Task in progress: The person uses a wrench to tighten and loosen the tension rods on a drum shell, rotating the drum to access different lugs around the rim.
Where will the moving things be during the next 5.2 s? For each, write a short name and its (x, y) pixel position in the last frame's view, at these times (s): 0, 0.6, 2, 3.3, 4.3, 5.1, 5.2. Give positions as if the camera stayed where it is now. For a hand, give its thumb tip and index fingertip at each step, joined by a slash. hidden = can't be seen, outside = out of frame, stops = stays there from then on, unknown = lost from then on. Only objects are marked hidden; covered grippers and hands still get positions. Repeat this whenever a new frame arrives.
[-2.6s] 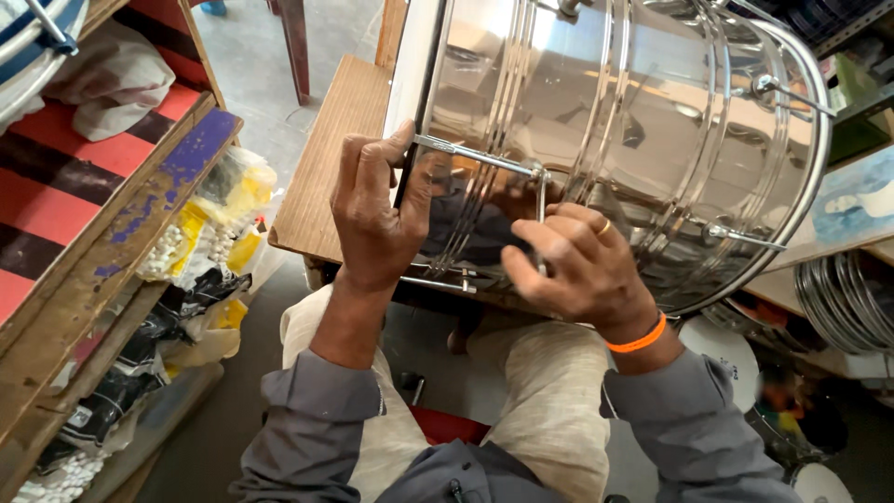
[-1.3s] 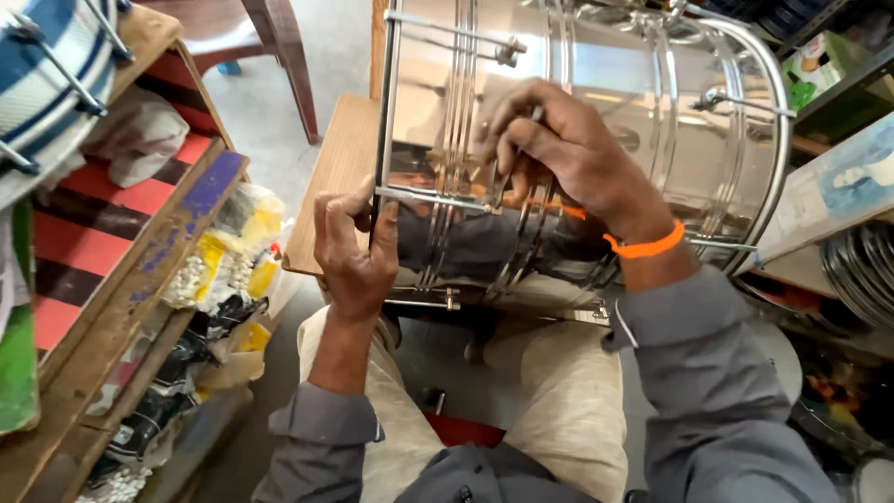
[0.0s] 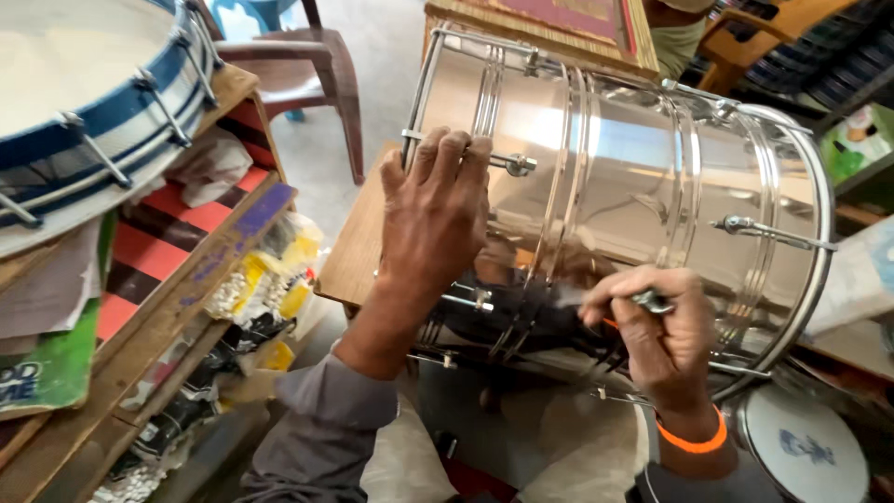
shiny steel drum: (608, 224) (573, 222) (575, 229) (584, 224) (566, 249) (600, 240) (596, 242)
small steel wrench: (615, 299) (599, 238) (538, 243) (544, 165) (562, 170) (549, 184) (539, 175)
left hand: (480, 181)/(484, 140) (400, 199)/(377, 168) (400, 203)/(383, 179) (399, 213)/(385, 191) (400, 223)/(386, 198) (403, 222)/(390, 206) (403, 222)/(391, 204)
right hand: (621, 298)/(625, 290) (609, 233)/(621, 226) (525, 257)/(531, 258) (556, 137)/(549, 132) (573, 154)/(575, 154) (554, 161)/(553, 152) (551, 145)/(550, 137)

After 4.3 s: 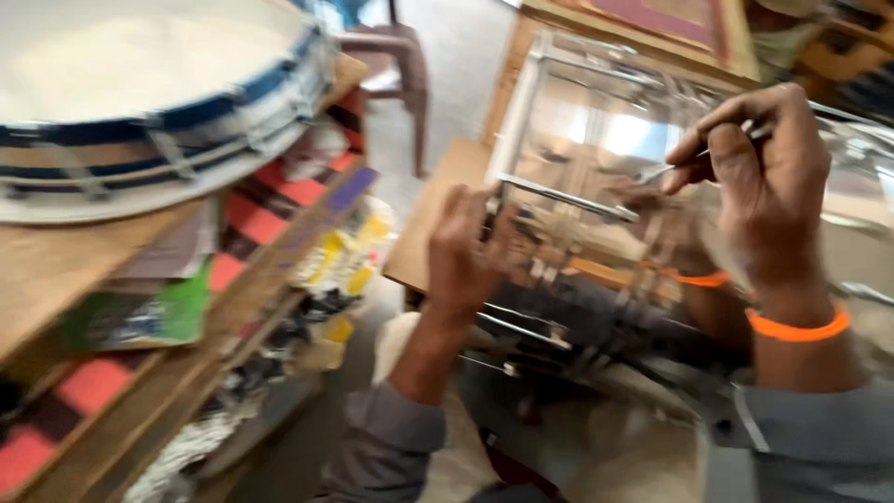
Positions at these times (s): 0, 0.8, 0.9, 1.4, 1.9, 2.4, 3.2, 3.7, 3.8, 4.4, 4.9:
shiny steel drum: (691, 238) (730, 230) (723, 232) (724, 228) (692, 220) (675, 223) (664, 229) (670, 224) (670, 226) (655, 217) (653, 214)
small steel wrench: (698, 154) (675, 170) (662, 162) (634, 262) (796, 205) outside outside outside outside outside outside
left hand: (511, 206)/(499, 182) (515, 205)/(503, 189) (515, 205)/(504, 188) (509, 210)/(499, 190) (498, 202)/(484, 181) (492, 211)/(482, 186) (490, 204)/(479, 180) (492, 217)/(477, 190) (496, 215)/(478, 190) (485, 215)/(468, 183) (472, 222)/(461, 187)
right hand: (717, 136)/(713, 138) (683, 146)/(682, 137) (680, 130)/(678, 122) (623, 276)/(618, 283) (838, 201)/(835, 196) outside outside (889, 350)/outside (864, 349)/(887, 363) outside outside

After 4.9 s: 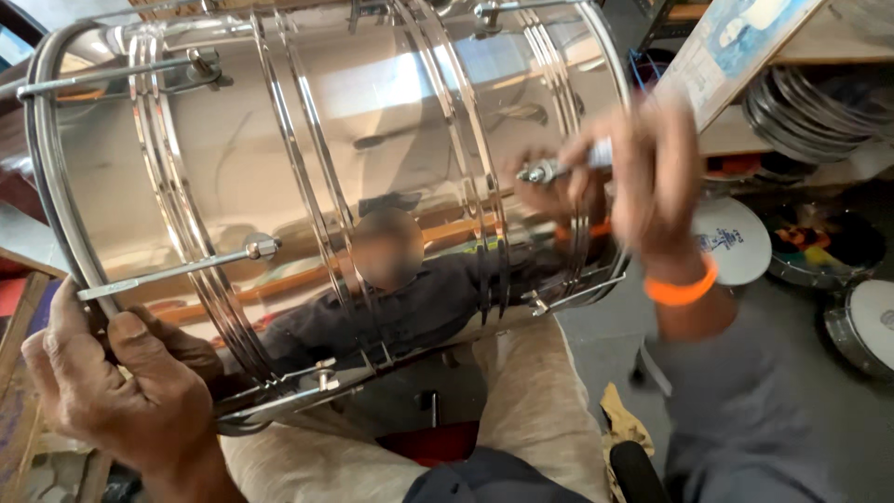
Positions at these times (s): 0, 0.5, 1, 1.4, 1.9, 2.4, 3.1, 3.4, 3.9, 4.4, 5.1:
shiny steel drum: (342, 196) (336, 192) (328, 188) (370, 187) (383, 189) (402, 178) (415, 191) (412, 181) (377, 217) (347, 263) (304, 255)
small steel wrench: (594, 158) (591, 166) (573, 140) (697, 192) (576, 316) (563, 293) (564, 324) (569, 320) (660, 254) (434, 308) (301, 307)
left hand: (115, 336)/(78, 301) (118, 322)/(77, 297) (125, 329)/(88, 304) (150, 315)/(129, 319) (93, 258)/(81, 271) (203, 355)/(179, 355) (108, 254)/(67, 229) (175, 162)/(171, 123) (200, 278)/(185, 229) (127, 357)/(80, 352) (111, 356)/(27, 333)
right hand: (589, 113)/(588, 116) (609, 158)/(607, 148) (574, 93)/(566, 96) (673, 187)/(669, 188) (571, 295)/(585, 298) (564, 275)/(571, 270) (560, 314)/(568, 314) (567, 303)/(577, 300) (673, 252)/(660, 252) (433, 306)/(441, 269) (297, 316)/(306, 299)

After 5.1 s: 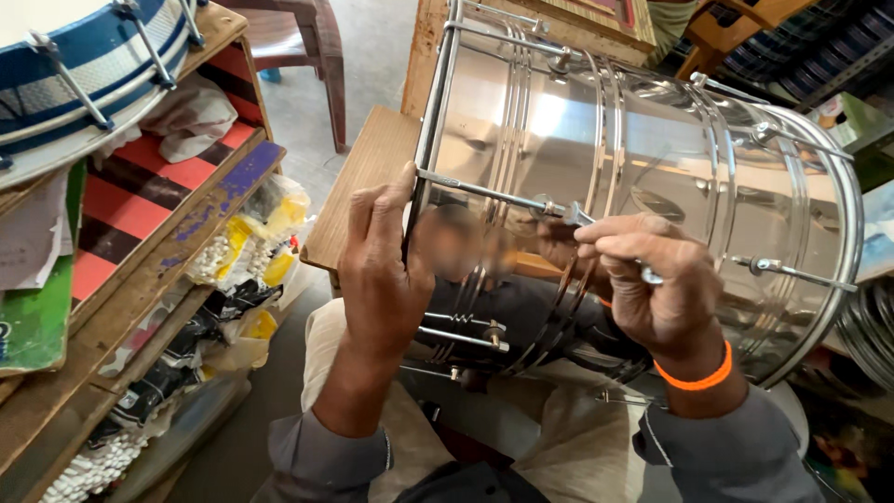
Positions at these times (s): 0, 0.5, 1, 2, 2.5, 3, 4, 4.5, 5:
shiny steel drum: (622, 210) (617, 205) (612, 201) (541, 234) (621, 222) (619, 219) (576, 228) (579, 214) (575, 213)
small steel wrench: (612, 245) (604, 189) (568, 241) (583, 228) (621, 236) (591, 178) (781, 308) (805, 177) (772, 223)
left hand: (428, 212)/(404, 166) (425, 213)/(410, 163) (422, 217)/(404, 169) (432, 223)/(417, 178) (424, 216)/(411, 169) (430, 216)/(418, 174) (388, 232)/(377, 198) (402, 208)/(393, 163) (396, 199)/(381, 165)
right hand: (603, 249)/(622, 240) (594, 178)/(596, 181) (558, 266)/(563, 267) (492, 181)/(495, 162) (613, 237)/(633, 226) (589, 154)/(590, 144) (751, 335)/(768, 337) (835, 125)/(815, 119) (776, 160)/(759, 162)

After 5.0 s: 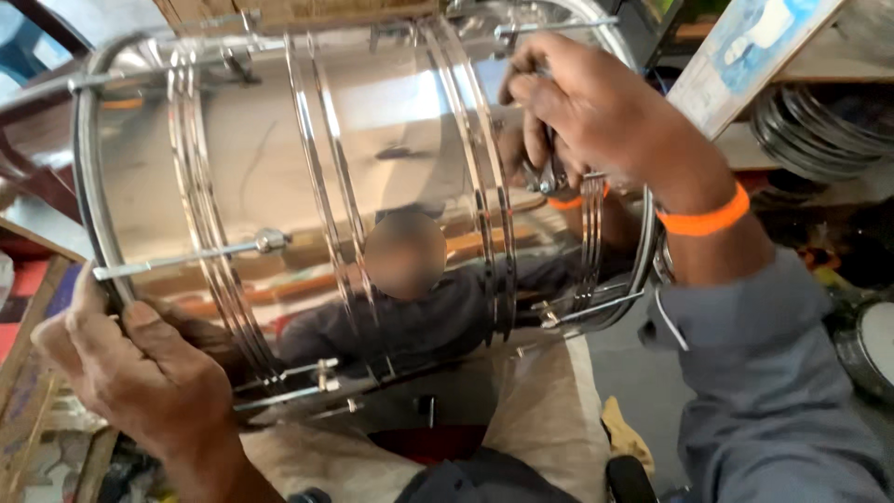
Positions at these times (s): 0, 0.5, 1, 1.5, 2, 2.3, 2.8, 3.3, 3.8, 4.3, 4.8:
shiny steel drum: (370, 210) (367, 215) (372, 214) (370, 209) (366, 207) (361, 225) (368, 218) (360, 226) (360, 207) (367, 204) (368, 206)
small steel wrench: (546, 140) (603, 179) (607, 196) (616, 144) (610, 158) (548, 98) (577, 216) (552, 104) (567, 186) (579, 88) (340, 262)
left hand: (130, 308)/(94, 277) (125, 296)/(92, 260) (126, 318)/(89, 277) (135, 301)/(94, 270) (130, 320)/(95, 282) (132, 320)/(91, 290) (135, 320)/(94, 288) (136, 319)/(92, 291) (138, 307)/(96, 279) (136, 310)/(89, 285) (173, 297)/(110, 260)
right hand: (514, 78)/(510, 82) (626, 171)/(628, 160) (609, 186)/(616, 177) (644, 111)/(642, 108) (630, 124)/(633, 124) (545, 36)/(535, 20) (578, 233)/(588, 232) (555, 50)/(546, 51) (590, 182)/(600, 172) (555, 76)/(560, 69) (357, 279)/(361, 284)

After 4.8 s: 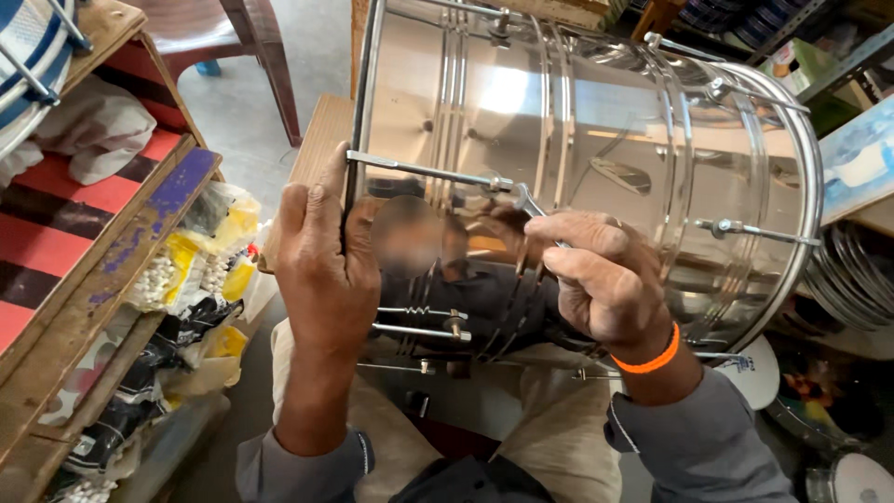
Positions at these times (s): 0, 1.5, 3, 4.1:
shiny steel drum: (573, 189) (569, 181) (579, 215) (571, 189)
small steel wrench: (548, 226) (519, 123) (800, 323) (701, 348)
left hand: (365, 202)/(339, 149) (367, 204)/(338, 148) (361, 289)/(333, 262) (337, 270)/(330, 265)
right hand: (551, 248)/(567, 252) (523, 73)/(516, 74) (785, 306)/(790, 316) (694, 335)/(698, 339)

